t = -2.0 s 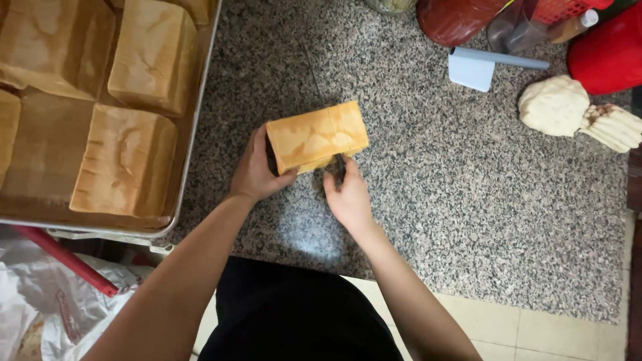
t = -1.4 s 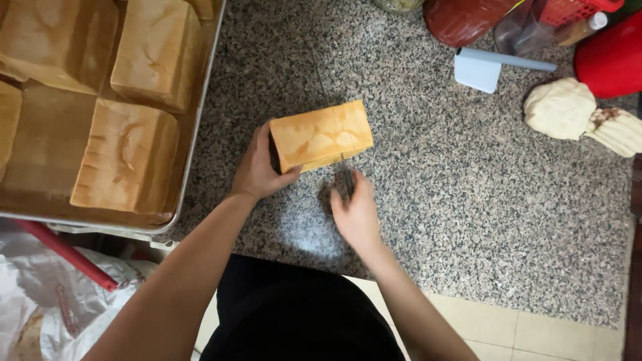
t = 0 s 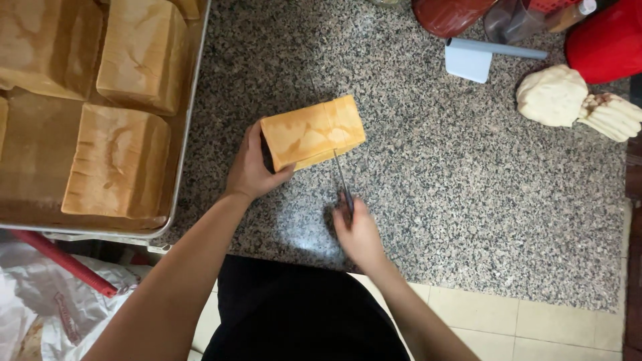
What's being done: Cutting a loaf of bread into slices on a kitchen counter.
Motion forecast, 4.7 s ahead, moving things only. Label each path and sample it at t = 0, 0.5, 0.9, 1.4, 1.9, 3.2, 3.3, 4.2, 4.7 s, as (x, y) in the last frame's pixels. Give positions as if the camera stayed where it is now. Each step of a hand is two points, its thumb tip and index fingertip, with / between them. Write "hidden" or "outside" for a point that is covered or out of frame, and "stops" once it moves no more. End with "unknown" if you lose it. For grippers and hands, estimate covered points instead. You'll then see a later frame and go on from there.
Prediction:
long bread knife with black handle: (333, 149) (338, 165) (322, 111) (344, 179) (328, 131) (329, 130) (320, 108) (327, 119) (333, 135)
right hand: (335, 212)/(342, 205) (341, 229)/(344, 229) (333, 169)/(336, 172) (355, 243)/(358, 240) (338, 188)/(342, 190) (338, 187)/(342, 190) (332, 166)/(336, 168) (336, 173)/(339, 177) (342, 193)/(345, 198)

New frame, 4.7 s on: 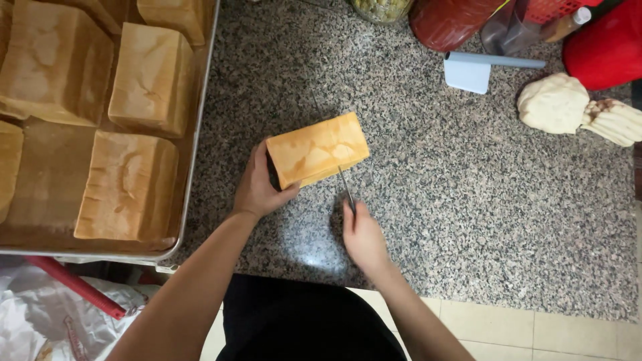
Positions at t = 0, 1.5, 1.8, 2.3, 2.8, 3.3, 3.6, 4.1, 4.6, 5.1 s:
long bread knife with black handle: (334, 150) (338, 176) (322, 128) (337, 172) (335, 167) (323, 132) (333, 164) (322, 132) (344, 190) (323, 133)
right hand: (346, 206)/(349, 212) (348, 230)/(352, 239) (332, 184)/(336, 187) (345, 229)/(348, 237) (343, 224)/(349, 224) (329, 193)/(337, 191) (339, 225)/(345, 217) (327, 195)/(337, 191) (348, 256)/(354, 249) (327, 194)/(336, 191)

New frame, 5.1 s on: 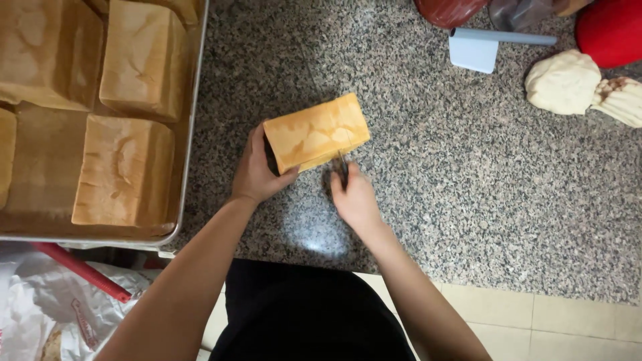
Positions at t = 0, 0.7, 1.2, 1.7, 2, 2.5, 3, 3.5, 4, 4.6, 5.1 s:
long bread knife with black handle: (327, 113) (321, 107) (343, 168) (330, 124) (345, 174) (331, 141) (335, 156) (350, 175) (341, 139) (351, 133) (345, 191)
golden rectangular loaf of bread: (316, 133) (316, 134) (316, 137) (314, 137) (315, 138) (311, 142) (315, 146) (323, 142) (324, 139) (333, 148) (328, 142)
left hand: (299, 174)/(269, 125) (298, 175)/(267, 126) (298, 175)/(267, 126) (295, 177)/(266, 130) (294, 173)/(267, 127) (295, 183)/(266, 136) (298, 186)/(267, 135) (304, 179)/(275, 131) (302, 176)/(278, 127) (300, 179)/(289, 131) (303, 178)/(287, 113)
right hand: (332, 177)/(341, 173) (332, 172)/(342, 163) (352, 232)/(355, 223) (344, 189)/(347, 172) (360, 237)/(364, 222) (347, 199)/(351, 184) (353, 216)/(354, 209) (364, 242)/(370, 231) (349, 204)/(356, 197) (344, 195)/(349, 189) (340, 261)/(348, 254)

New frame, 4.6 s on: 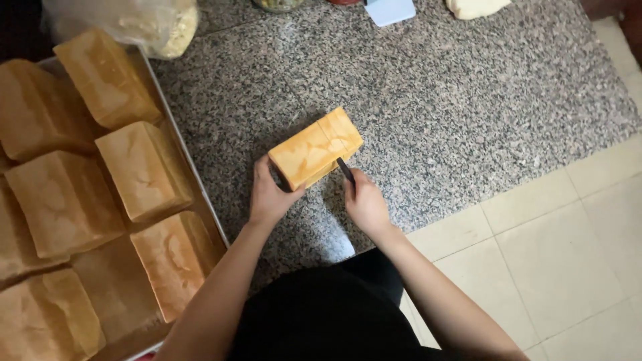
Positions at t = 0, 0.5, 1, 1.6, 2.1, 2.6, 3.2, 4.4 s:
long bread knife with black handle: (321, 128) (345, 176) (317, 141) (318, 138) (342, 180) (325, 147) (319, 140) (340, 170)
left hand: (304, 189)/(272, 157) (306, 187)/(262, 144) (336, 160)/(310, 112) (335, 157)/(312, 104) stops
right hand: (346, 180)/(347, 173) (376, 233)/(379, 224) (349, 193)/(351, 185) (342, 189)/(346, 181) (368, 235)/(371, 228) (346, 202)/(354, 195) (335, 194)/(344, 189) (365, 233)/(373, 225)

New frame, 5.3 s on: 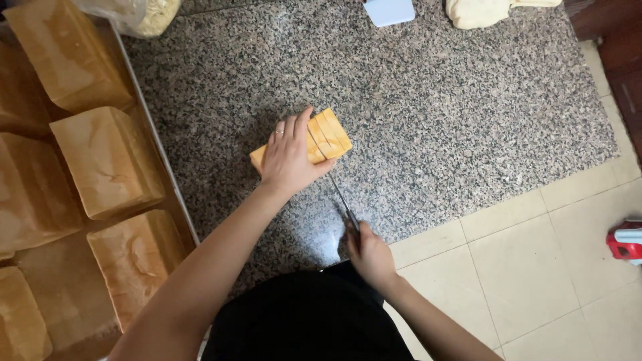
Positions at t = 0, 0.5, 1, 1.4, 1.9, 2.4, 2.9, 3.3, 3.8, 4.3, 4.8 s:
long bread knife with black handle: (331, 178) (321, 159) (316, 141) (335, 173) (310, 131) (341, 187) (318, 145) (338, 180) (323, 152) (321, 148) (335, 171)
left hand: (330, 162)/(309, 108) (329, 167)/(306, 108) (312, 175)/(289, 128) (313, 171)/(290, 127) (313, 171)/(289, 126) (313, 170)/(291, 127) (313, 171)/(291, 126) (313, 169)/(291, 126) (314, 172)/(291, 127) (313, 173)/(291, 128) (307, 178)/(279, 131)
right hand: (348, 239)/(356, 235) (339, 222)/(347, 216) (335, 196)/(340, 194) (353, 233)/(358, 227) (326, 189)/(332, 181) (360, 250)/(366, 241) (335, 203)/(347, 198) (359, 245)/(368, 236) (340, 210)/(352, 203) (343, 201)/(348, 196) (355, 230)/(357, 225)

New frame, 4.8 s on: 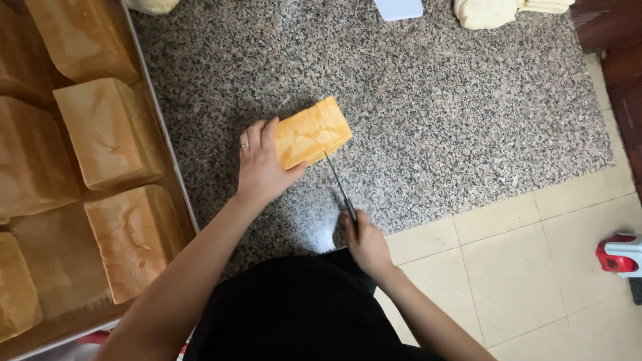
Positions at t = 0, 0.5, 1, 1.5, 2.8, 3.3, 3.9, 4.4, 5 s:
long bread knife with black handle: (330, 163) (314, 125) (334, 170) (332, 164) (332, 165) (329, 160) (334, 165) (333, 164) (313, 124)
left hand: (302, 169)/(276, 120) (300, 167)/(276, 120) (302, 165)/(278, 118) (362, 200)/(369, 197) (352, 202)/(366, 198) (365, 193)/(379, 178) (357, 166)/(376, 145) (344, 176)/(358, 175) (301, 176)/(264, 122)
right hand: (346, 223)/(349, 219) (333, 176)/(335, 162) (352, 231)/(355, 220) (350, 226)/(354, 215) (349, 223)/(352, 216) (347, 222)/(352, 216) (344, 222)/(348, 216) (344, 221)/(347, 214) (332, 178)/(333, 165)

